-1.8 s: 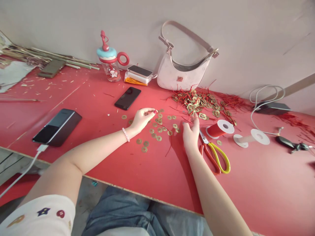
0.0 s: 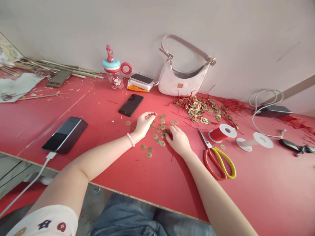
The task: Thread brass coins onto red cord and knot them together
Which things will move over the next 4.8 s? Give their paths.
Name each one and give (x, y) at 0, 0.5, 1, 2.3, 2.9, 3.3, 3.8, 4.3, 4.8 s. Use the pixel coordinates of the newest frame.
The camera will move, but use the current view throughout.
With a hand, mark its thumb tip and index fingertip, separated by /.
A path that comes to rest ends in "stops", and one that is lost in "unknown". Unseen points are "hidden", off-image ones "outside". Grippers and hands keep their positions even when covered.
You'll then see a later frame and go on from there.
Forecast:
red cord with brass coins: (156, 115) (159, 115) hidden (165, 116) (150, 118) (147, 117) (152, 122) (156, 127) (157, 128)
right hand: (168, 134)/(166, 132) (167, 132)/(166, 134) (168, 134)/(166, 135) (168, 134)/(167, 132) (169, 135)/(166, 134) (151, 174)/(148, 174) (159, 149)/(152, 146) (159, 149)/(160, 135) (160, 148)/(161, 146)

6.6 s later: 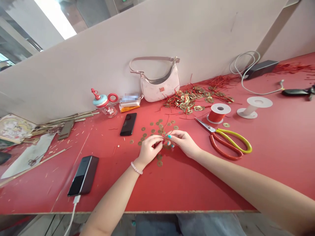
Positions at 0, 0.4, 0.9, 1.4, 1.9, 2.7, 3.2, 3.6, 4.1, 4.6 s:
red cord with brass coins: (165, 138) (168, 146) (169, 148) (169, 147) (168, 149) (161, 139) (162, 137) (160, 136) (163, 138) (162, 138)
left hand: (161, 143)/(165, 141) (166, 147)/(168, 147) (168, 150)/(170, 150) (168, 149)/(170, 149) (167, 151)/(169, 151) (160, 141)/(162, 140) (160, 140)/(161, 136) (157, 137)/(159, 134) (162, 142)/(164, 138) (162, 140)/(164, 137)
right hand: (169, 136)/(167, 137) (188, 116)/(184, 114) (180, 128)/(174, 128) (177, 136)/(170, 137) (175, 132)/(170, 121) (170, 139)/(165, 137) (168, 143)/(166, 144) (170, 146)/(168, 148) (167, 141)/(165, 139) (167, 142)/(164, 141)

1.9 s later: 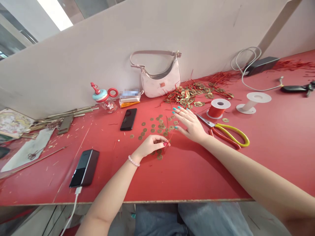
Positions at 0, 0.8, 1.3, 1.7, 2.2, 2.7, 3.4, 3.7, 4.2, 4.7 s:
red cord with brass coins: (168, 142) (161, 133) (162, 131) (160, 131) (164, 132) (163, 132) (162, 130) (161, 130) (162, 131) (164, 132)
left hand: (167, 144)/(169, 145) (160, 135)/(162, 134) (160, 134)/(161, 130) (158, 131)/(159, 128) (162, 136)/(164, 132) (162, 134)/(164, 131) (160, 133)/(162, 130) (159, 132)/(161, 129) (160, 133)/(162, 130) (163, 135)/(165, 133)
right hand: (175, 126)/(171, 116) (170, 134)/(165, 131) (168, 137)/(166, 138) (170, 140)/(168, 142) (167, 135)/(165, 133) (167, 136)/(164, 135) (170, 136)/(162, 132) (170, 136)/(161, 131) (169, 135)/(162, 131) (169, 132)/(165, 132)

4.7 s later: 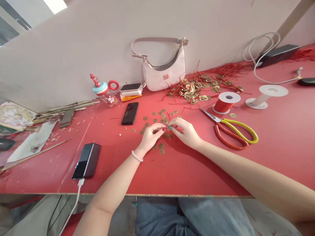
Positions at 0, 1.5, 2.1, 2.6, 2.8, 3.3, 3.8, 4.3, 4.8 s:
red cord with brass coins: (167, 127) (171, 131) (166, 129) (164, 128) (161, 125) (162, 128) (167, 130) stops
left hand: (165, 129)/(167, 128) (169, 135)/(171, 133) (162, 131)/(165, 129) (161, 129)/(163, 128) (158, 125)/(159, 123) (160, 128)/(161, 126) (165, 133)/(168, 132) stops
right hand: (172, 127)/(168, 127) (175, 125)/(171, 125) (171, 133)/(168, 133) (171, 133)/(168, 133) (171, 132)/(166, 131) (171, 136)/(163, 136) (173, 129)/(169, 130) (173, 130)/(169, 131) (171, 131)/(168, 130)

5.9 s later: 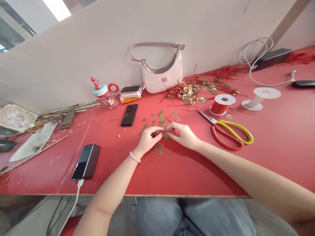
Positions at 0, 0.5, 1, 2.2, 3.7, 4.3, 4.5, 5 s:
red cord with brass coins: (165, 131) (166, 134) (164, 129) (153, 122) (161, 131) (163, 130) (164, 130) (169, 133)
left hand: (162, 133)/(164, 131) (166, 137)/(168, 137) (162, 132)/(164, 131) (149, 121)/(150, 121) (158, 128)/(160, 126) (163, 132)/(166, 131) (164, 133)/(166, 132) (166, 136)/(169, 135)
right hand: (169, 133)/(168, 133) (170, 129)/(169, 129) (167, 134)/(166, 135) (186, 112)/(185, 114) (165, 138)/(167, 143) (166, 136)/(161, 128) (167, 131)/(165, 132) (182, 113)/(181, 114)

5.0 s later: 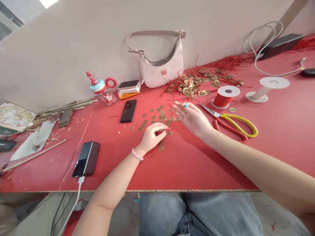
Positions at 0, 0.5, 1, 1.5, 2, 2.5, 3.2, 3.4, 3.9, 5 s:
red cord with brass coins: (170, 128) (171, 130) (172, 131) (166, 125) (162, 122) (161, 120) (162, 122) (165, 124) (166, 125) (166, 126)
left hand: (166, 131)/(169, 130) (168, 133)/(171, 133) (169, 135)/(172, 135) (163, 126)/(165, 125) (160, 124)/(162, 121) (157, 122)/(159, 119) (159, 122)/(161, 120) (163, 125)/(166, 124) (165, 128)/(168, 127) (164, 127)/(167, 126)
right hand: (183, 107)/(182, 108) (180, 111)/(177, 112) (177, 116)/(171, 116) (174, 122)/(168, 118) (173, 129)/(167, 123) (176, 131)/(167, 125) (177, 132)/(168, 130) (175, 127)/(169, 127) (170, 127)/(168, 126) (170, 127)/(170, 128)

